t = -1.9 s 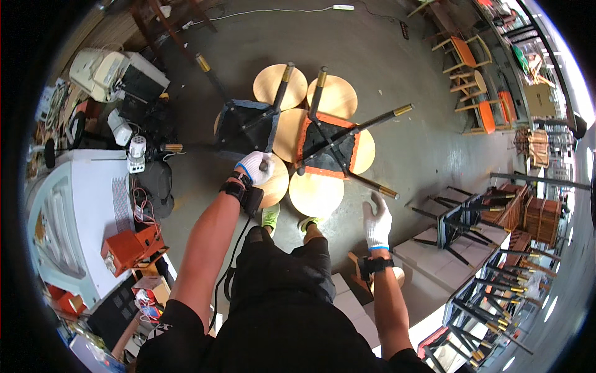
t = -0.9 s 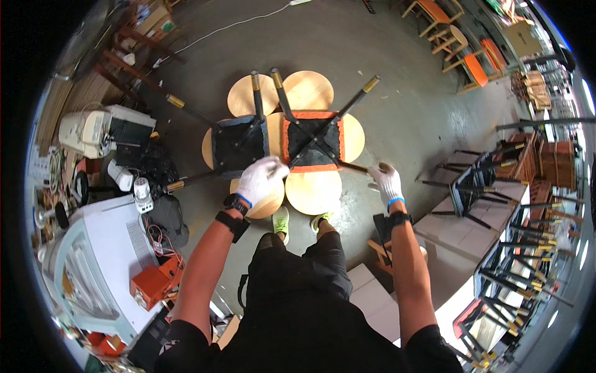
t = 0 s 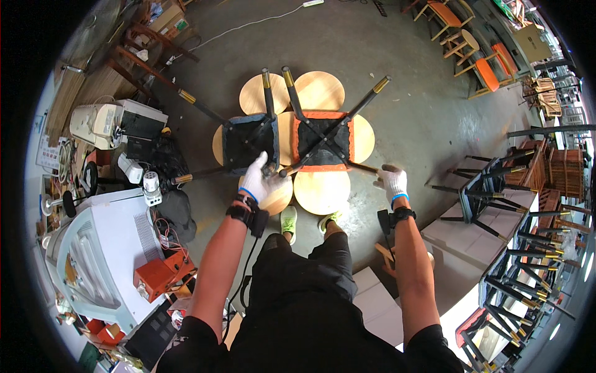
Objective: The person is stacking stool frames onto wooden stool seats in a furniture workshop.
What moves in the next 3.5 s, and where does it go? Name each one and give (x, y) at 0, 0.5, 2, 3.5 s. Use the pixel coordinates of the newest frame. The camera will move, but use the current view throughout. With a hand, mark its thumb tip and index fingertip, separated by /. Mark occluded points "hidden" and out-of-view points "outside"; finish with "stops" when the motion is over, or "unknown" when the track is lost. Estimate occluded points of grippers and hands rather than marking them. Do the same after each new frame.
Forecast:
left hand: (267, 155)/(273, 163) (277, 161)/(272, 165) (285, 181)/(289, 169) (275, 190)/(269, 168)
right hand: (379, 172)/(381, 166) (380, 175)/(381, 169) (380, 174)/(382, 167) (396, 187)/(398, 188)

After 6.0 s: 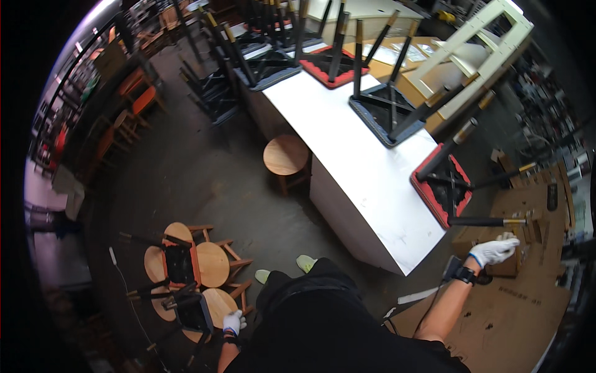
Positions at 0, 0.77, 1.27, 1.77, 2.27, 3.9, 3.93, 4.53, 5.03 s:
left hand: (239, 311)/(240, 311) (255, 335)/(254, 334) (238, 331)/(239, 330) (256, 341)/(258, 341) (245, 317)/(246, 317) (150, 194)/(151, 195) (151, 201)/(152, 203) (147, 213)/(148, 214) (126, 153)/(127, 155)
right hand: (516, 240)/(510, 234) (514, 202)/(512, 206) (398, 276)/(399, 277) (352, 269)/(355, 269) (336, 241)/(339, 243) (183, 103)/(185, 102) (177, 101)/(179, 100) (172, 84)/(177, 74) (176, 79)/(183, 75)

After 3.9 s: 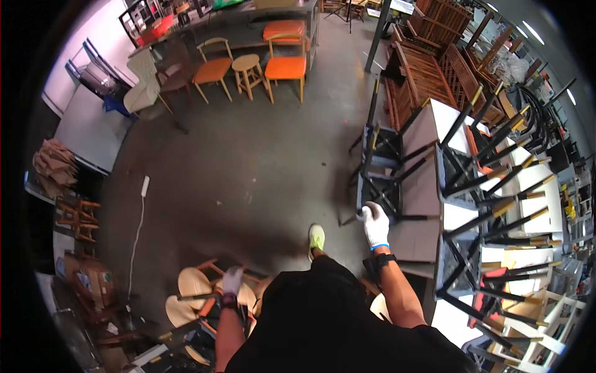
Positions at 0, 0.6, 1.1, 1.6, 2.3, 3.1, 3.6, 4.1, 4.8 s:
blue cushioned stool with black legs: (383, 147) (383, 147) (385, 144) (386, 149) (383, 155) (376, 137) (345, 117) (304, 137) (206, 205)
left hand: (242, 271)/(241, 267) (225, 260)/(227, 264) (237, 137)/(235, 141) (351, 83)/(352, 82) (369, 102)/(362, 103) (334, 85)/(334, 80) (309, 72)/(309, 67) (287, 79)/(287, 75) (218, 135)/(219, 130)
right hand: (366, 208)/(368, 204) (366, 139)/(381, 130) (372, 128)/(383, 132) (379, 130)/(380, 138) (369, 134)/(366, 139) (331, 115)/(326, 117) (302, 94)/(298, 95) (252, 98)/(249, 98) (169, 137)/(170, 134)

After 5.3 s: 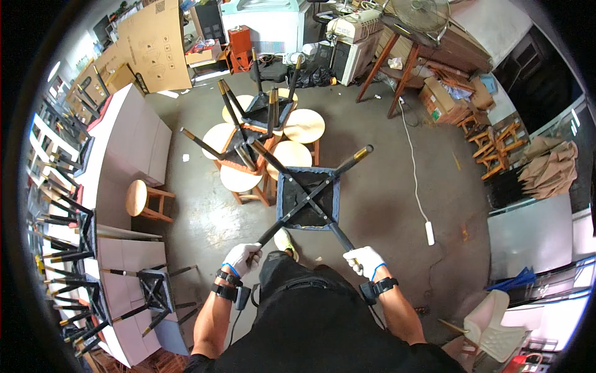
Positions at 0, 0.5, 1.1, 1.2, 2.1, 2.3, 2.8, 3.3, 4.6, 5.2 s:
blue cushioned stool with black legs: (308, 198) (317, 162) (307, 137) (306, 137) (300, 137) (301, 139) stops
left hand: (259, 244)/(258, 251) (265, 172)/(264, 175) (267, 128)/(269, 129) (266, 125)/(267, 127) (258, 122)/(260, 125) (254, 123)/(259, 128) (250, 127)/(247, 130) (227, 142)/(227, 141) (285, 329)/(287, 331) (324, 355)/(328, 355)
right hand: (348, 255)/(353, 262) (348, 205)/(352, 210) (341, 146)/(347, 149) (338, 141)/(344, 145) (321, 144)/(326, 147) (319, 146)/(321, 150) (343, 153)/(341, 160) (363, 192)/(364, 198) (361, 205)/(361, 205) (354, 242)/(355, 241)

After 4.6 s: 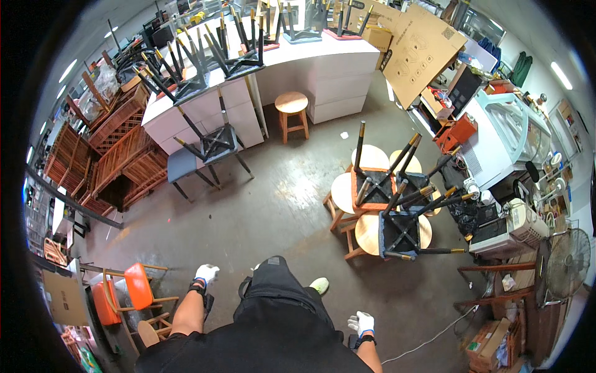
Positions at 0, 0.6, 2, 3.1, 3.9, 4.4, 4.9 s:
blue cushioned stool with black legs: (220, 144) (220, 144) (218, 144) (214, 149) (273, 136) (306, 85) (338, 82)
left hand: (220, 271)/(218, 274) (201, 309)/(202, 313) (183, 153)/(178, 153) (193, 128)/(190, 136) (267, 72)/(260, 79) (304, 26)/(300, 31) (351, 34)/(345, 35)
right hand: (358, 313)/(358, 312) (321, 316)/(322, 317) (267, 261)/(268, 264) (257, 239)/(258, 243) (316, 159)/(312, 164) (322, 94)/(322, 95) (327, 84)/(326, 83)

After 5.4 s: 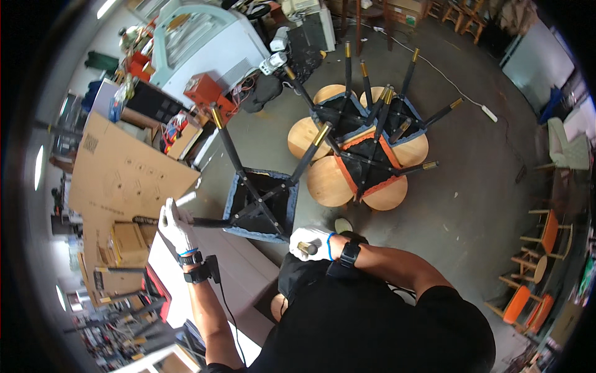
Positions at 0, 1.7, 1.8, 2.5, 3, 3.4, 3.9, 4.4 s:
blue cushioned stool with black legs: (261, 204) (293, 153) (291, 151) (293, 146) stops
left hand: (170, 201)/(177, 216) (249, 129)/(249, 135) (248, 133)/(249, 139) (254, 133)/(255, 136) (255, 132)/(256, 135) stops
right hand: (297, 255)/(297, 255) (273, 197)/(271, 199) (272, 197)/(270, 199) (274, 192)/(273, 195) (278, 192)/(276, 195) (279, 193)/(277, 197) (280, 191)/(276, 193) (282, 189)/(279, 191)

